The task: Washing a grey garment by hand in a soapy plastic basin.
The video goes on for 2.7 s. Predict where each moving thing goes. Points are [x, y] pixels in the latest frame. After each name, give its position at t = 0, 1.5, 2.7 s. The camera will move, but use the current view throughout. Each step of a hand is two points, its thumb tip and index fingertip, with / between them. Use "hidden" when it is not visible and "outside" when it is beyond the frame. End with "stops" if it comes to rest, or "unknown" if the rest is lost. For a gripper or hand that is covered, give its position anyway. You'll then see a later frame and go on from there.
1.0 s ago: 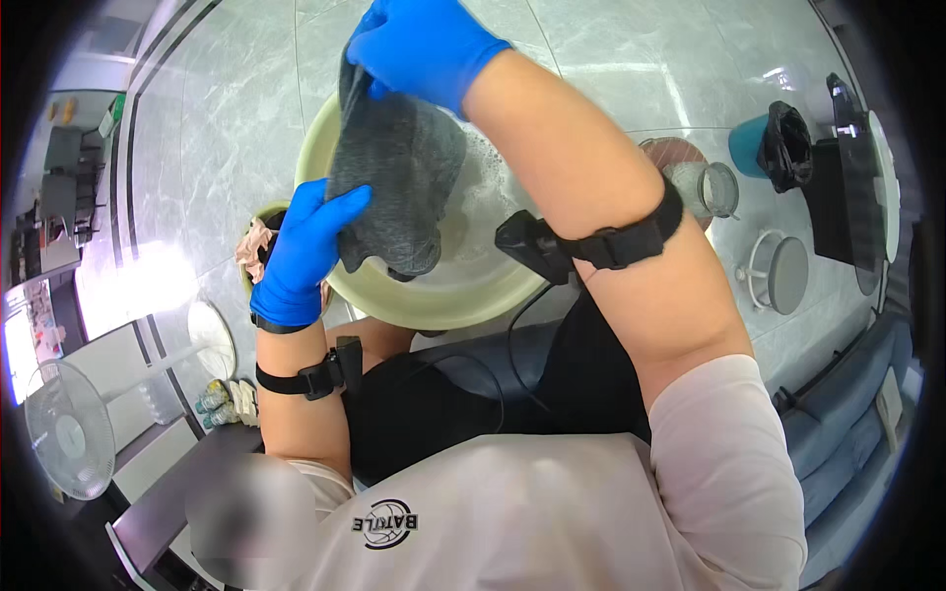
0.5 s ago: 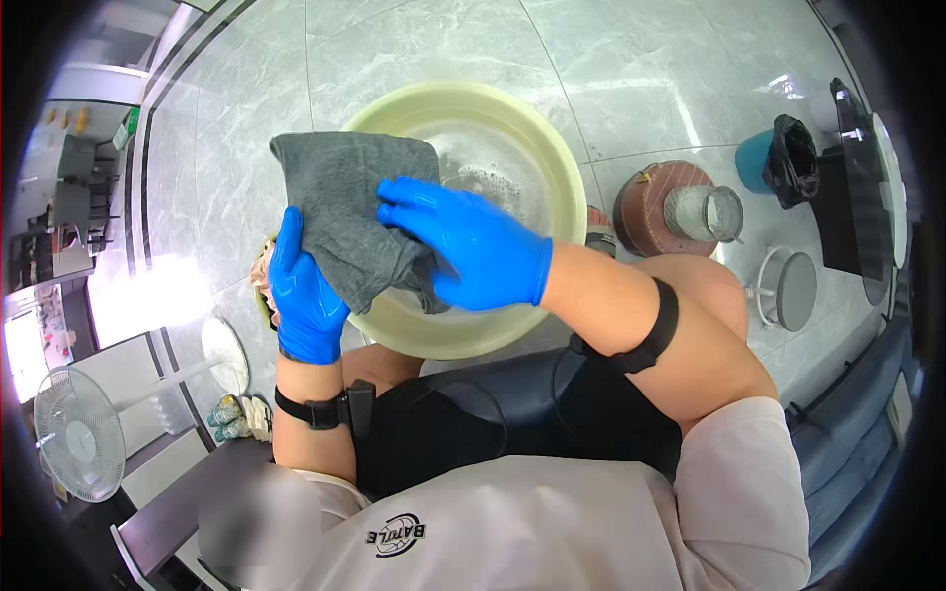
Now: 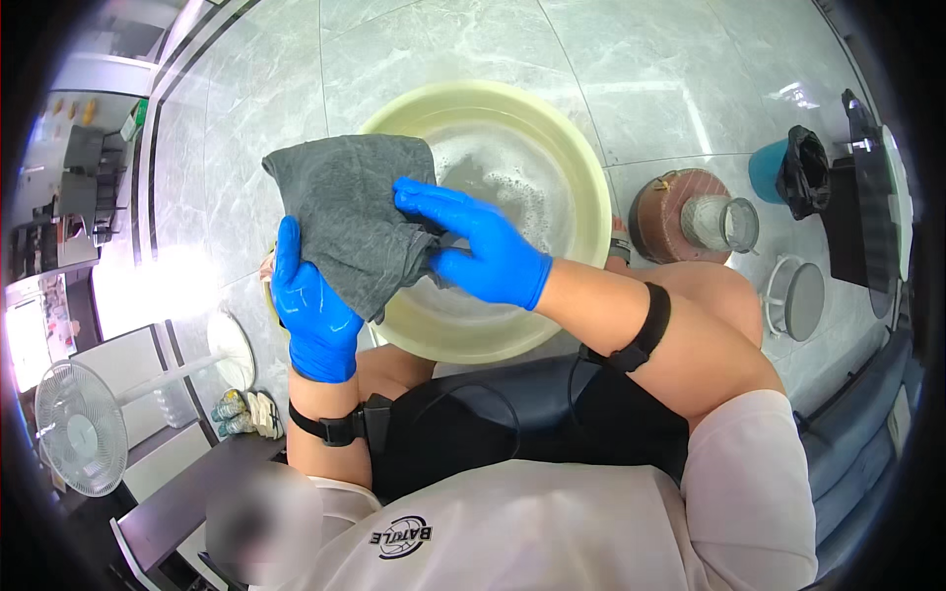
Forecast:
grey garment: [355, 216] [350, 259] [439, 218]
left hand: [284, 226]/[332, 182] [238, 298]/[269, 243] [373, 248]/[401, 245]
right hand: [440, 254]/[405, 192] [465, 194]/[446, 212] [424, 314]/[399, 271]

